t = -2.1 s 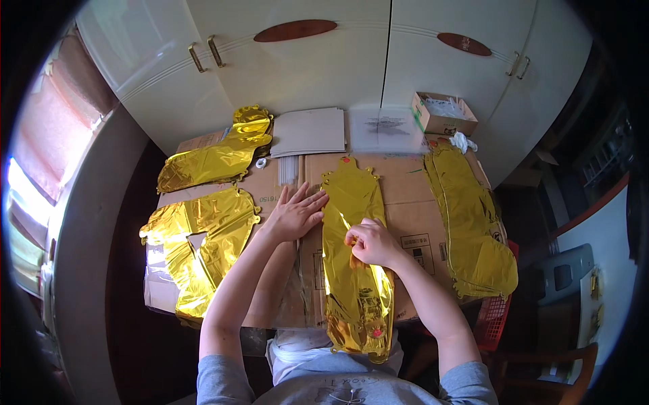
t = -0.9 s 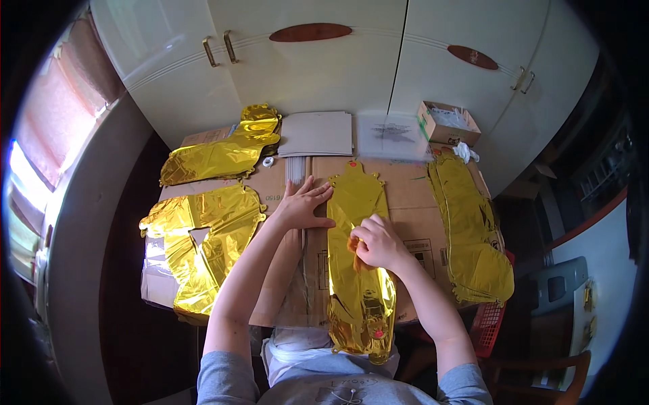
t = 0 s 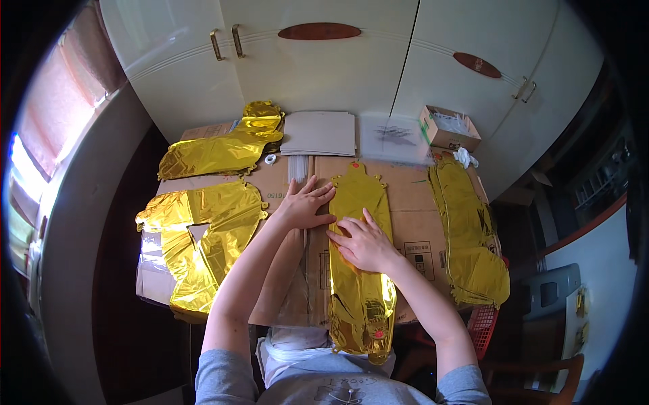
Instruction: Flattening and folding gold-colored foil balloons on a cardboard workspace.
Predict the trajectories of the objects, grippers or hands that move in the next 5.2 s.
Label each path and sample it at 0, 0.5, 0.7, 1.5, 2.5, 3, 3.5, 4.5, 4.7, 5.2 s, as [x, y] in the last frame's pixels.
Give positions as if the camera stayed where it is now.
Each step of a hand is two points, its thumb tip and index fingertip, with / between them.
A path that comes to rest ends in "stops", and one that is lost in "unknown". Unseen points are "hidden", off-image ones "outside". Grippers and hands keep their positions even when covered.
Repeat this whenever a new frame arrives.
long gold foil balloon: [361, 271] [362, 264] [361, 262] [361, 258] [361, 255] [360, 258] stops
right hand: [340, 249]/[330, 232] [335, 273]/[326, 256] [337, 285]/[326, 269] [336, 311]/[322, 295] [343, 306]/[329, 292] [378, 281]/[376, 258] [404, 300]/[407, 293] [380, 343]/[378, 357] [384, 341]/[378, 353] [386, 340]/[382, 346]

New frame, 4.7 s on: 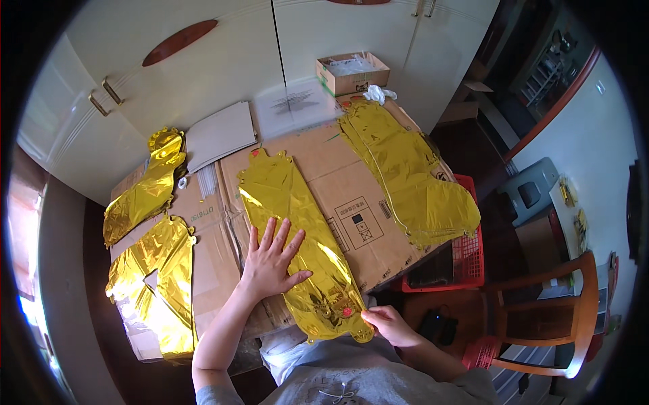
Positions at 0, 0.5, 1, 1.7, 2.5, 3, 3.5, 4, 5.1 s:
right hand: [362, 313]/[362, 326] [363, 311]/[363, 318] [356, 286]/[350, 271] [356, 279]/[350, 264] [365, 316]/[367, 324] [366, 314]/[370, 322] [369, 290]/[371, 286] [275, 204]/[267, 192] [269, 180]/[263, 165]

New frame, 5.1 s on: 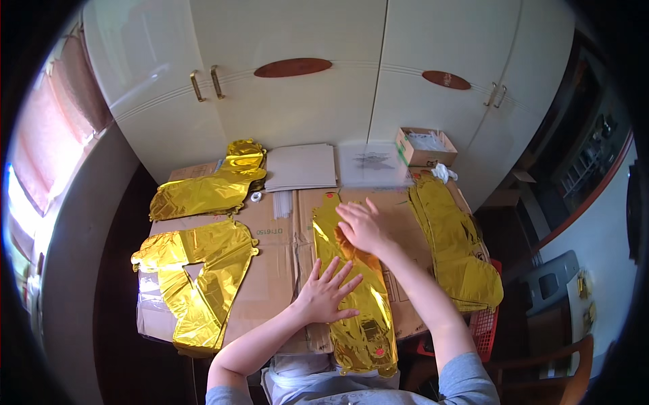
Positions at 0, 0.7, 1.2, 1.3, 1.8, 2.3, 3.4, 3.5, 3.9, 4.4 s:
long gold foil balloon: [352, 279] [354, 278] [356, 276] [358, 276] [355, 284] [357, 308] stops
gray card sheet with hang hole: [301, 166] [302, 166] [300, 156] [303, 150] [353, 230] [353, 260] stops
right hand: [340, 222]/[337, 207] [314, 185]/[314, 179] [315, 166]/[308, 159] [320, 157]/[318, 154] [368, 224]/[363, 214] [378, 300]/[372, 294] [380, 299]/[372, 289] [381, 295]/[371, 288] [386, 285]/[374, 279] [387, 286]/[374, 277]

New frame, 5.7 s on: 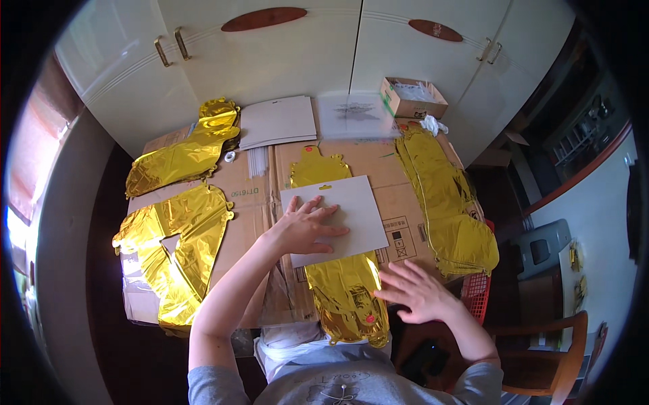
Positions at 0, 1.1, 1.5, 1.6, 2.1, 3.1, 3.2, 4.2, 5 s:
long gold foil balloon: [342, 271] [330, 218] [343, 280] [342, 277] [341, 277] [328, 219] [328, 219] [325, 217] [328, 241]
gray card sheet with hang hole: hidden [371, 225] [335, 219] [335, 218] [335, 217] [377, 234] [377, 233] [296, 234] [292, 258]
right hand: [399, 311]/[374, 292] [345, 198]/[351, 199] [371, 301]/[372, 298] [373, 312]/[371, 311] [376, 311]/[366, 307] [338, 192]/[345, 187] [338, 194]/[345, 187] [337, 197]/[341, 187] [355, 222]/[347, 202]

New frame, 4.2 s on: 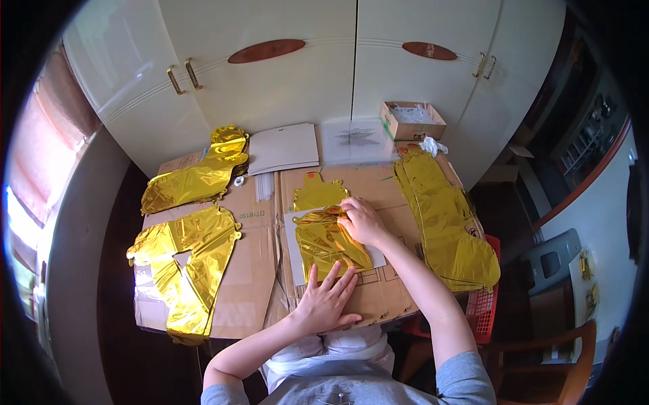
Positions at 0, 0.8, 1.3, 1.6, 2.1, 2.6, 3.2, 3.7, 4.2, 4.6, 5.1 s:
long gold foil balloon: [329, 239] [330, 261] [332, 259] [331, 259] [332, 259] [334, 258] [331, 250] [332, 256] stops
gray card sheet with hang hole: [297, 253] [294, 275] [293, 275] [294, 276] [292, 275] [375, 271] [366, 259] stops
left hand: [361, 317]/[355, 275] [360, 343]/[365, 306] [359, 344]/[364, 307] [358, 345]/[363, 305] [357, 344]/[362, 305] [356, 343]/[363, 305] [356, 344]/[362, 308] [355, 343]/[351, 313] [357, 346]/[363, 303] [351, 344]/[346, 295] [348, 339]/[329, 294]
right hand: [339, 219]/[343, 210] [356, 243]/[347, 224] [361, 307]/[354, 259] [365, 310]/[358, 257] [364, 285]/[363, 244] [359, 251]/[364, 219] [330, 290]/[319, 279] [325, 312]/[313, 297] [356, 293]/[347, 271] stops

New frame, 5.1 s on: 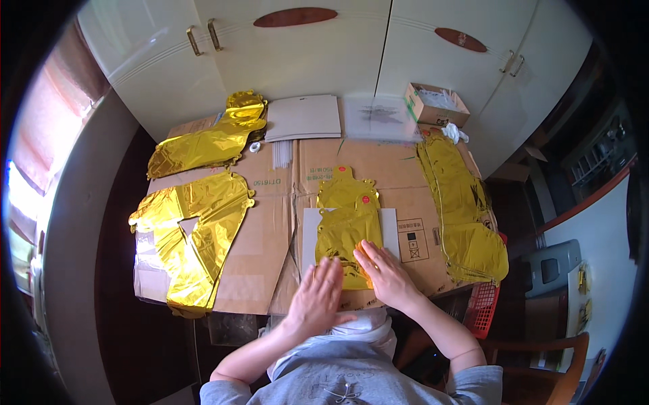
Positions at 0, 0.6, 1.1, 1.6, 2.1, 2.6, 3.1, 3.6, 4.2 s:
gray card sheet with hang hole: [389, 236] [391, 251] [393, 246] [399, 188] [422, 189] stops
left hand: [357, 320]/[343, 271] [360, 331]/[360, 287] [363, 329]/[362, 287] stops
right hand: [372, 273]/[357, 250] [373, 249]/[381, 205] [383, 213]/[383, 202] [436, 179]/[434, 172] [443, 186]/[446, 176] [324, 203]/[332, 204] [324, 205]/[327, 208] stops

